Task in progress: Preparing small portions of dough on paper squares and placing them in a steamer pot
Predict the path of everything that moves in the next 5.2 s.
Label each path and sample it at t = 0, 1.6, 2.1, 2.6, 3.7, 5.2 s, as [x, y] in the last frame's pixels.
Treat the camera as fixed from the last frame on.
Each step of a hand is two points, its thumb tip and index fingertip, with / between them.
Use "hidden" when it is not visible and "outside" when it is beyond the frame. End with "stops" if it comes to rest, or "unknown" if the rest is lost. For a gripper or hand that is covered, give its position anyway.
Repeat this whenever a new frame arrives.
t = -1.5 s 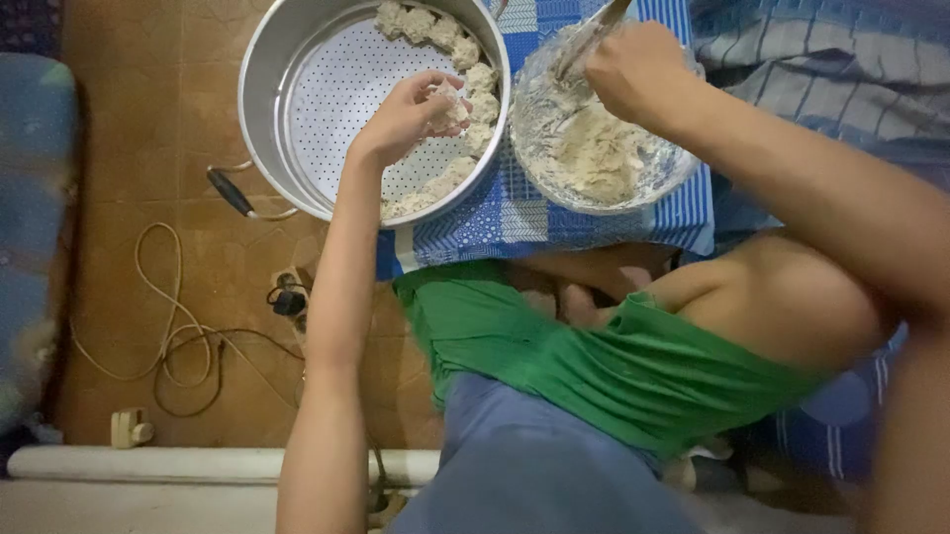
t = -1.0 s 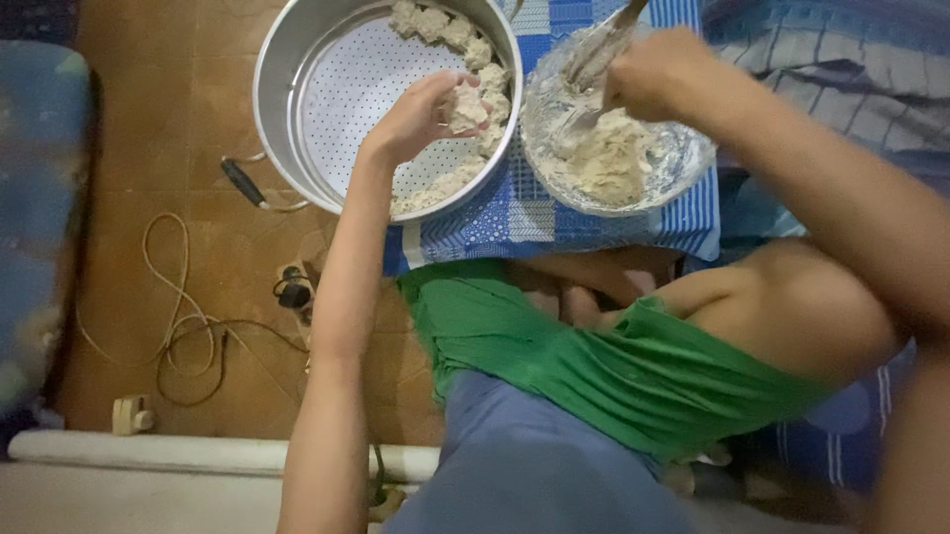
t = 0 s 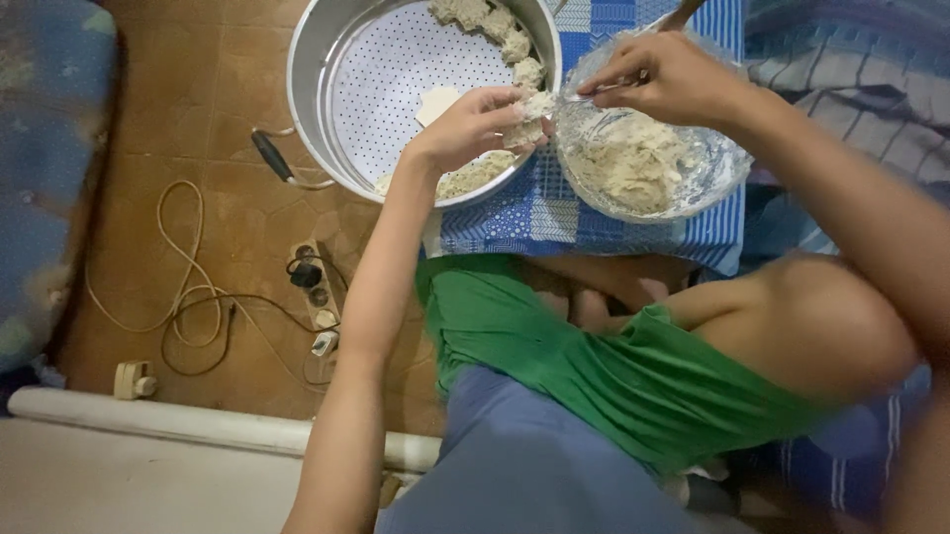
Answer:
small metal fork: [573, 101] [585, 39] [583, 28] hidden hidden [538, 1]
small lump of dough: [524, 125] [505, 79] [516, 79] [508, 65] [485, 64] [498, 21]
left hand: [532, 115]/[549, 123] [504, 74]/[525, 56] [505, 81]/[528, 59] [500, 65]/[514, 37] [482, 53]/[495, 27] outside
right hand: [595, 101]/[581, 94] [615, 46]/[596, 30] [613, 26]/[603, 12] [614, 20]/[607, 5] [626, 16]/[621, 8] [587, 19]/outside

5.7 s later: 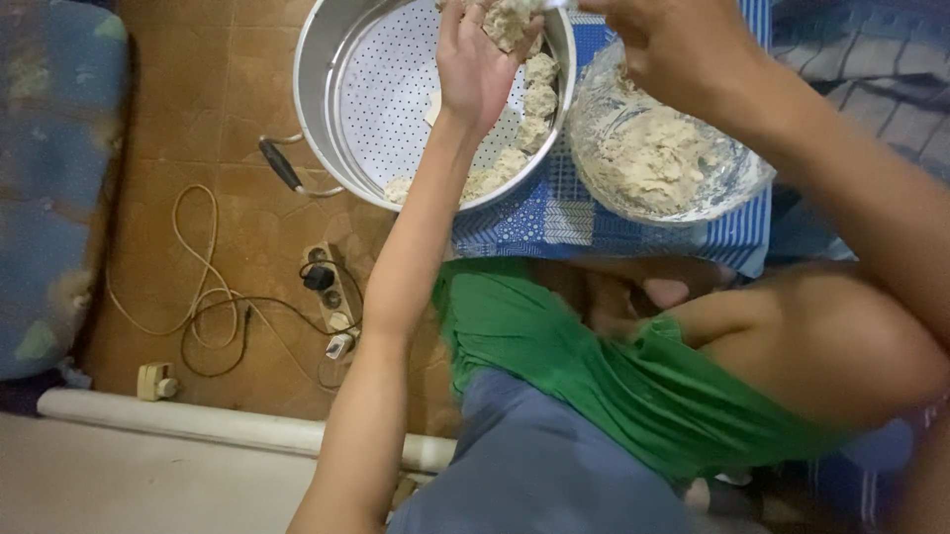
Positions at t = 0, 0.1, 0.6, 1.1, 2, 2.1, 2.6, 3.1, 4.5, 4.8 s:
small metal fork: [564, 4] [566, 6] [575, 14] [557, 70] [552, 133] [553, 146] [604, 102] hidden hidden [666, 130]
small lump of dough: [506, 24] [505, 25] [512, 28] [505, 90] [507, 133] [508, 137] [514, 138] [520, 139] stops
left hand: outside outside [469, 0]/outside [463, 65]/[504, 51] [479, 110]/[514, 101] [478, 111]/[514, 104] [499, 113]/[517, 101] [508, 112]/[525, 106] [516, 118]/[529, 105] [514, 118]/[529, 105]

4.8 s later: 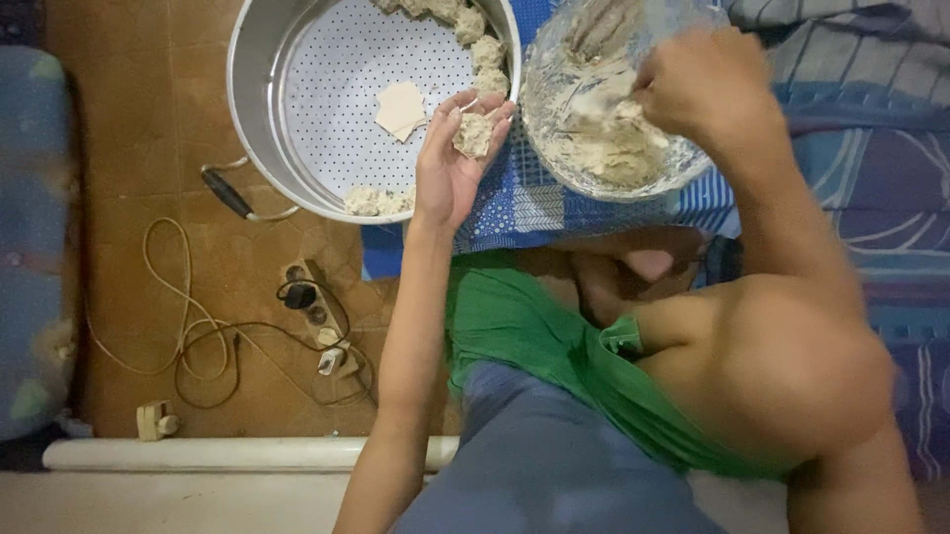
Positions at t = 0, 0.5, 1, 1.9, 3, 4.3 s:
small metal fork: [623, 102] [615, 85] [604, 63] [519, 107] [537, 81] [524, 102]
small lump of dough: [473, 135] [475, 133] [470, 132] [466, 118] [465, 117] [458, 119]
left hand: [460, 115]/[474, 99] [462, 113]/[474, 97] [448, 104]/[474, 90] [467, 104]/[467, 72] [458, 121]/[443, 52] [435, 92]/[465, 72]
right hand: [644, 94]/[648, 85] [655, 96]/[650, 111] [616, 75]/[625, 61] [562, 113]/[537, 110] [576, 94]/[557, 85] [567, 106]/[541, 103]

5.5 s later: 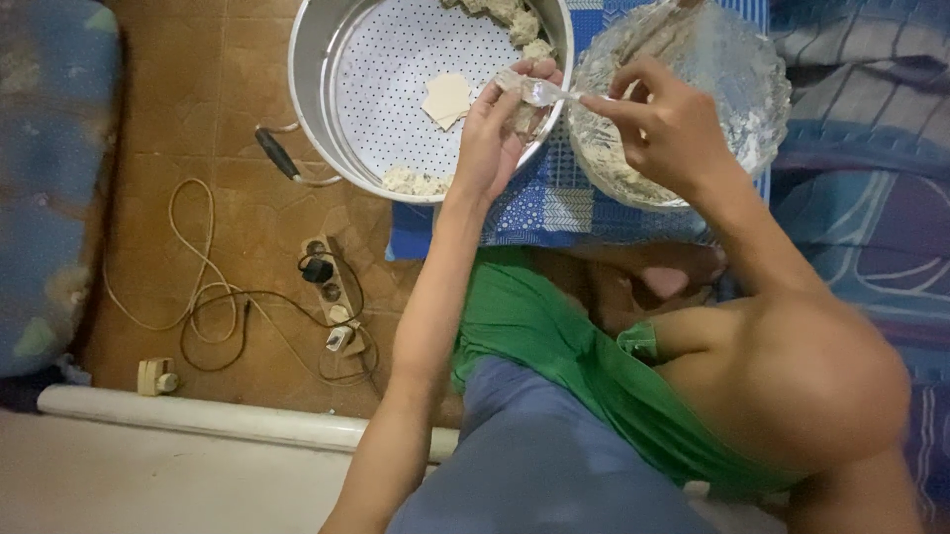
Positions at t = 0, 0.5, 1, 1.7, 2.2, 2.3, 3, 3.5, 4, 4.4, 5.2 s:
small metal fork: [561, 93] [664, 69] [666, 89] [668, 112] [680, 121] hidden hidden hidden hidden [663, 96] [667, 119]
right hand: [622, 105]/[582, 106] [710, 83]/[683, 67] [701, 107]/[682, 122] [691, 113]/[695, 129] [718, 120]/[720, 137] [710, 125]/[710, 139] [690, 123]/[684, 140] [684, 123]/[663, 140] [687, 142]/[678, 146] [678, 104]/[681, 95] [671, 137]/[672, 132]

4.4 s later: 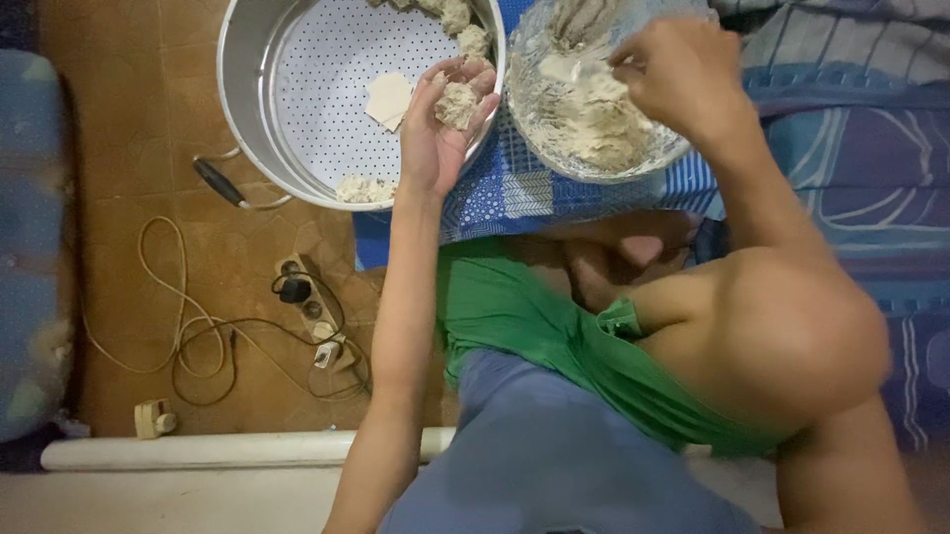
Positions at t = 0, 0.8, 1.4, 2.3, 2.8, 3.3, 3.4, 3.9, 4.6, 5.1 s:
small metal fork: [600, 65] [608, 88] [614, 105] [513, 88] [537, 42] [516, 67] [511, 76] [507, 79] [491, 90] [495, 88]
left hand: [446, 80]/[454, 67] [447, 82]/[455, 66] [430, 76]/[460, 64] [464, 91]/[462, 65] [439, 83]/[436, 54] [441, 92]/[434, 52] [440, 92]/[434, 49] [448, 91]/[437, 50] [430, 89]/[425, 49] [421, 75]/[438, 53]
right hand: [616, 72]/[618, 61] [615, 106]/[617, 100] [618, 102]/[631, 105] [544, 91]/[520, 89] [567, 50]/[550, 41] [554, 71]/[528, 70] [554, 77]/[523, 77] [557, 78]/[522, 80] [536, 89]/[504, 92] [540, 88]/[508, 90]

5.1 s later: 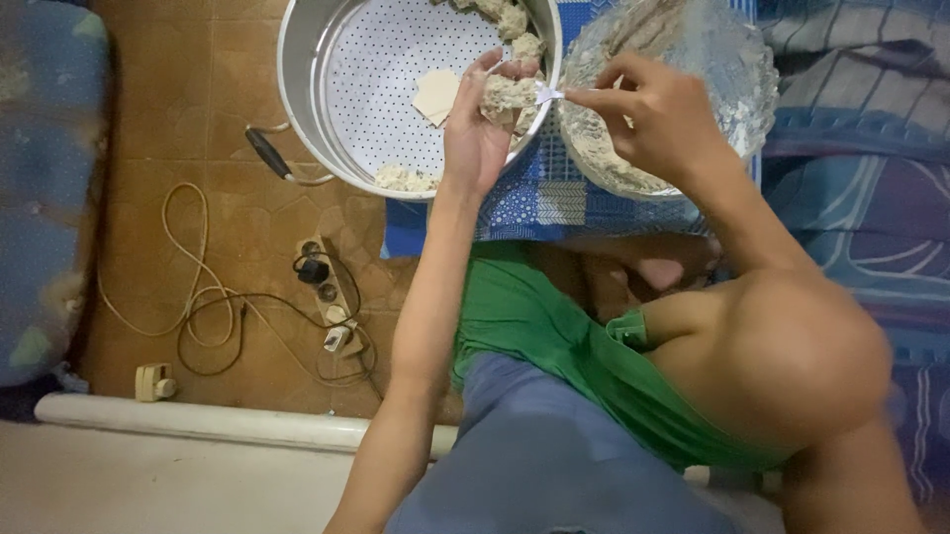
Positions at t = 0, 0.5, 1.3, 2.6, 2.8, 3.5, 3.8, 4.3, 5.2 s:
small metal fork: [552, 93] [558, 91] [567, 88] [573, 73] [573, 77] [580, 68] [580, 71] [572, 85] [579, 81]
small lump of dough: [503, 98] [502, 100] [502, 97] [509, 80] stops
left hand: [483, 72]/[502, 52] [487, 85]/[498, 45] [483, 87]/[482, 42] [482, 50]/[518, 42] [480, 54]/[517, 45] [470, 57]/[496, 58] [475, 56]/[498, 61] [473, 57]/[494, 44] [480, 57]/[509, 45]
right hand: [596, 98]/[564, 97] [605, 98]/[572, 95] [614, 88]/[582, 91] [615, 81]/[586, 76] [621, 84]/[588, 82] [623, 80]/[591, 77] [630, 77]/[592, 75] [610, 93]/[584, 91] [630, 93]/[594, 86]

